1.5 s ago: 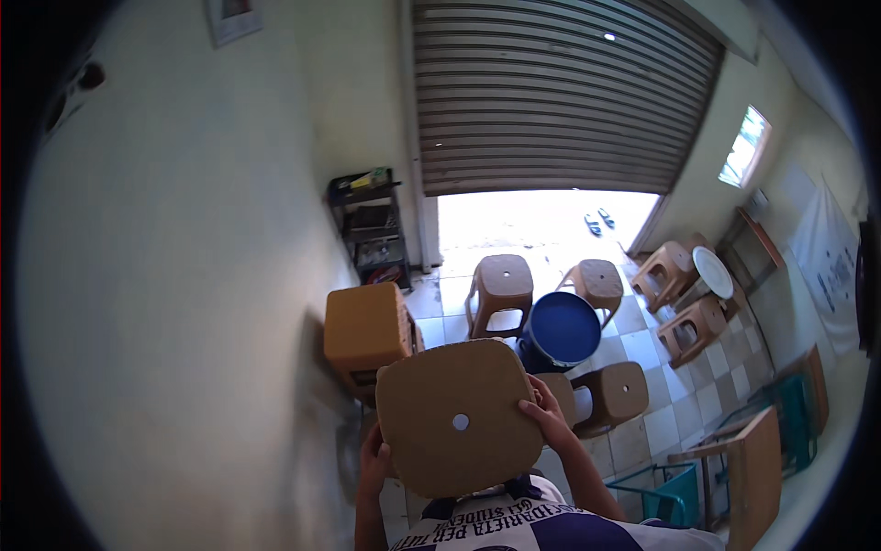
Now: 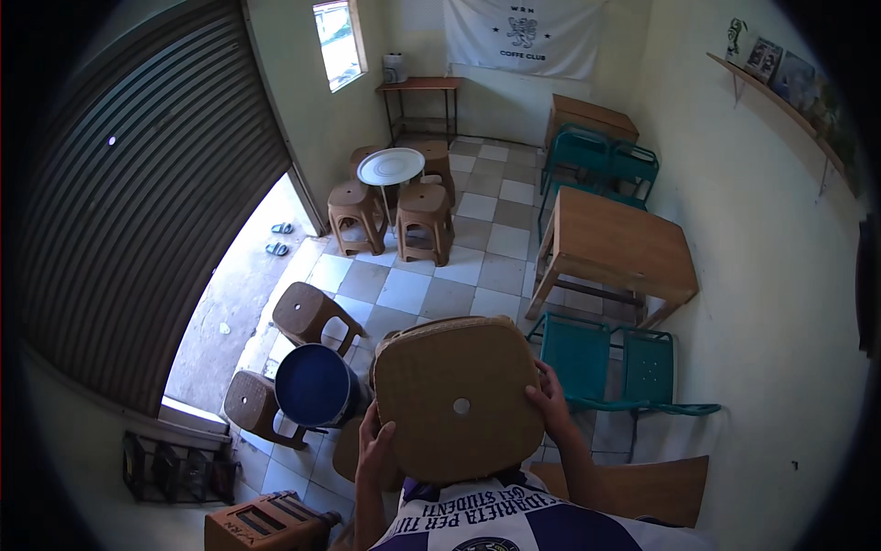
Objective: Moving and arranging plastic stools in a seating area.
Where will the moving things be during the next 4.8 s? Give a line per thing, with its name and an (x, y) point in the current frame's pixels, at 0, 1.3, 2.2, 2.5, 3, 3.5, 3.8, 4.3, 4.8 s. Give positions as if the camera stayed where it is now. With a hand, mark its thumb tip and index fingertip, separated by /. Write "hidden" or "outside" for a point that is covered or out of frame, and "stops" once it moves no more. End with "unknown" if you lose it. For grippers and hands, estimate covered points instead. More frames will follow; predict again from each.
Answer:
short stack of brown plastic stools: (460, 404) (483, 188) (526, 130) (522, 120) (496, 93) (499, 83) (505, 76) (507, 67) (492, 61)
left hand: (392, 423)/(390, 397) (425, 226)/(426, 224) (478, 170)/(472, 172) (479, 157)/(474, 160) (462, 125)/(460, 129) (469, 110)/(465, 114) (474, 103)/(470, 107) (478, 92)/(474, 96) (468, 85)/(466, 91)
right hand: (526, 389)/(534, 360) (519, 249)/(531, 247) (549, 178)/(554, 180) (546, 164)/(552, 169) (520, 134)/(528, 140) (520, 120)/(526, 126) (523, 110)/(528, 116) (522, 98)/(528, 103) (508, 87)/(518, 93)

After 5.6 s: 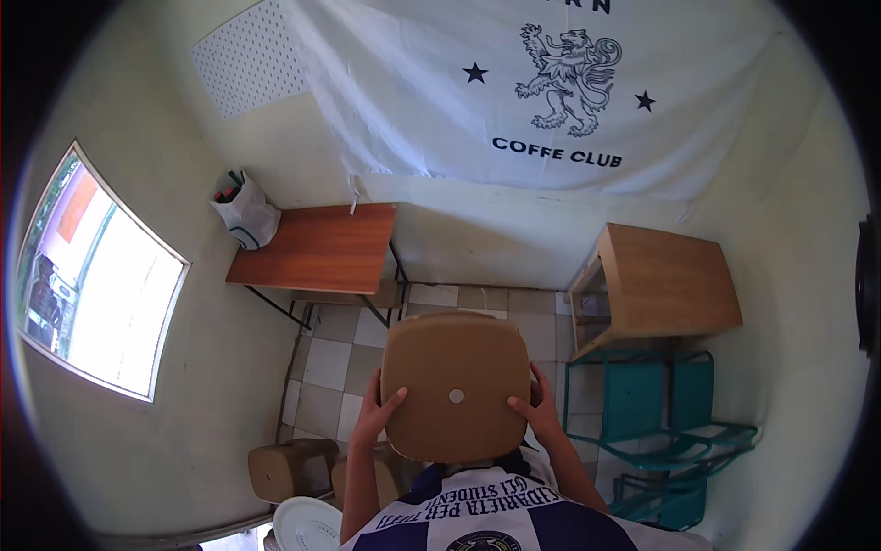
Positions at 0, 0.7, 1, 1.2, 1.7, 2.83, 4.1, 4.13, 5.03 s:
short stack of brown plastic stools: (456, 393) (452, 321) (441, 317) (437, 309) (428, 289) (432, 290) (432, 290) (432, 290) hidden
left hand: (404, 390)/(386, 367) (421, 297)/(414, 304) (413, 294)/(409, 305) (410, 289)/(408, 299) (406, 268)/(396, 278) (425, 345)/(427, 347) (541, 344)/(545, 346) (547, 349)/(551, 350) (644, 465)/(639, 470)
right hand: (510, 399)/(532, 365) (479, 324)/(497, 312) (464, 315)/(481, 306) (459, 306)/(474, 302) (447, 287)/(463, 284) (512, 368)/(513, 370) (606, 438)/(604, 431) (607, 445)/(605, 437) outside

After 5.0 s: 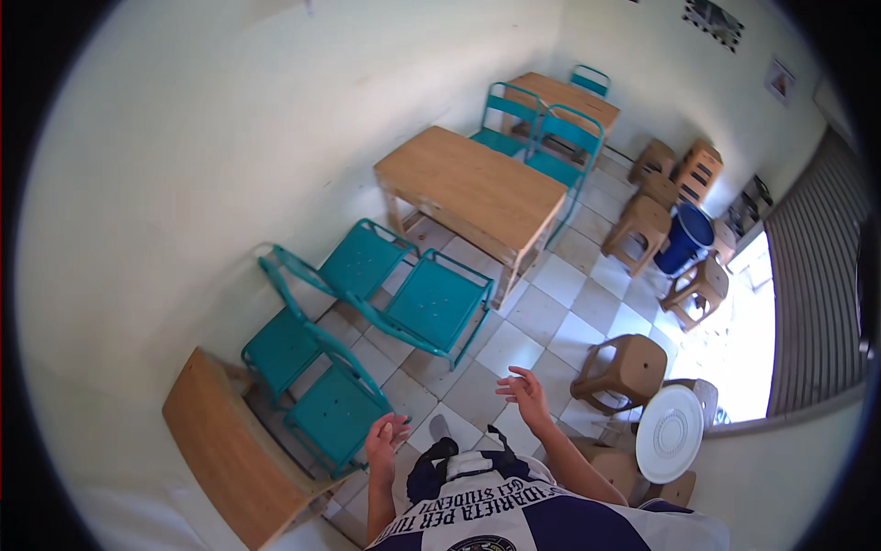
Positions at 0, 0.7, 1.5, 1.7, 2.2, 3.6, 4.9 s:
left hand: (386, 426)/(392, 417) (461, 323)/(471, 320) (568, 266)/(574, 268) (582, 254)/(588, 257) (582, 213)/(587, 216) (613, 151)/(613, 156) (616, 109)/(617, 113)
right hand: (511, 381)/(509, 371) (575, 374)/(582, 369) (650, 332)/(644, 329) (653, 323)/(647, 321) (654, 269)/(649, 269) (664, 194)/(662, 196) (650, 137)/(648, 139)

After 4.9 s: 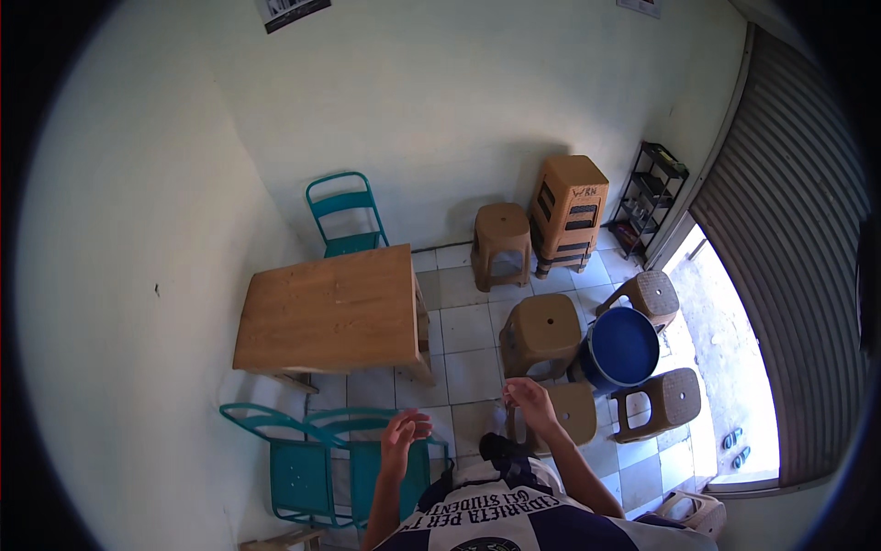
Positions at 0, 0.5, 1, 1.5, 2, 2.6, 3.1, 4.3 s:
left hand: (412, 423)/(418, 410) (437, 322)/(442, 315) (428, 262)/(434, 260) (415, 214)/(422, 214) (442, 188)/(447, 191) (466, 211)/(467, 218) (479, 239)/(475, 244) (469, 207)/(467, 215)
right hand: (513, 387)/(508, 383) (531, 316)/(527, 314) (519, 263)/(516, 264) (513, 234)/(513, 234) (511, 202)/(509, 204) (522, 212)/(521, 216) (516, 232)/(525, 233) (514, 228)/(520, 238)

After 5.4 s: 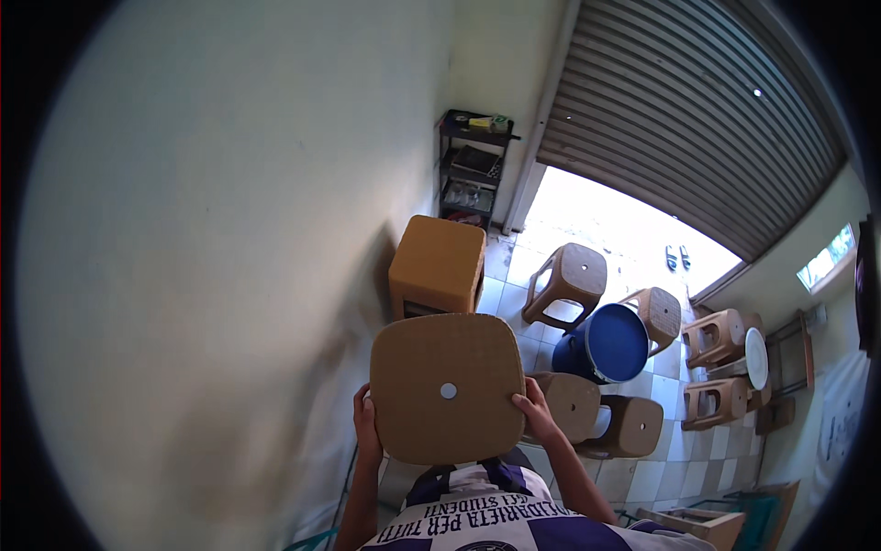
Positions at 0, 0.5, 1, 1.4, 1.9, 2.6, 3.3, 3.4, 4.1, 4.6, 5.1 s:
short stack of brown plastic stools: (447, 390) (502, 408) (589, 437) (640, 465) (688, 497) (733, 487) (758, 481) (762, 483) (780, 470) (797, 451) (801, 449)
left hand: (367, 400)/(369, 386) (426, 410)/(421, 373) (528, 423)/(527, 379) (601, 449)/(600, 408) (677, 465)/(682, 434) (738, 451)/(736, 436) (766, 451)/(765, 439) (769, 453)/(770, 442) (787, 443)/(786, 434) (803, 425)/(802, 418) (806, 426)/(805, 419)
right hand: (513, 397)/(511, 380) (566, 434)/(565, 416) (631, 479)/(632, 458) (665, 506)/(666, 489) (689, 543)/(689, 532) (726, 529)/(719, 529) (748, 517)/(742, 518) (751, 518)/(745, 519) (774, 500)/(767, 502) (791, 479)/(785, 483) (797, 474)/(791, 477)

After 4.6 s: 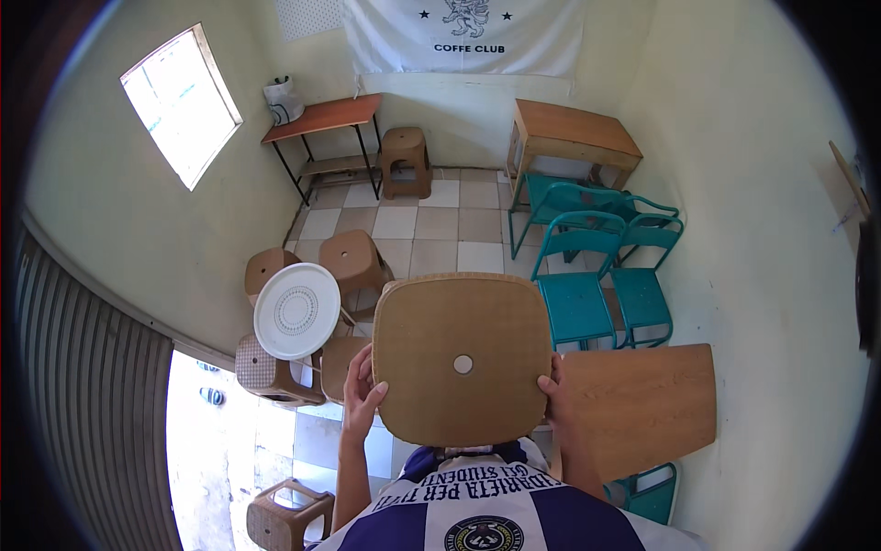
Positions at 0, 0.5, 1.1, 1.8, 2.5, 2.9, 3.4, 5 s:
short stack of brown plastic stools: (463, 362) (466, 259) (479, 169) (452, 109) (473, 92) (476, 88) (475, 115) (491, 141)
left hand: (387, 386)/(372, 347) (399, 295)/(384, 271) (428, 200)/(413, 191) (412, 130)/(403, 126) (442, 104)/(431, 106) (448, 99)/(440, 104) (452, 120)/(447, 134) (471, 151)/(467, 152)
right hand: (539, 380)/(539, 352) (530, 290)/(530, 276) (527, 199)/(530, 197) (491, 137)/(500, 140) (502, 114)/(507, 120) (498, 103)/(506, 111) (491, 122)/(501, 133) (501, 150)/(511, 151)

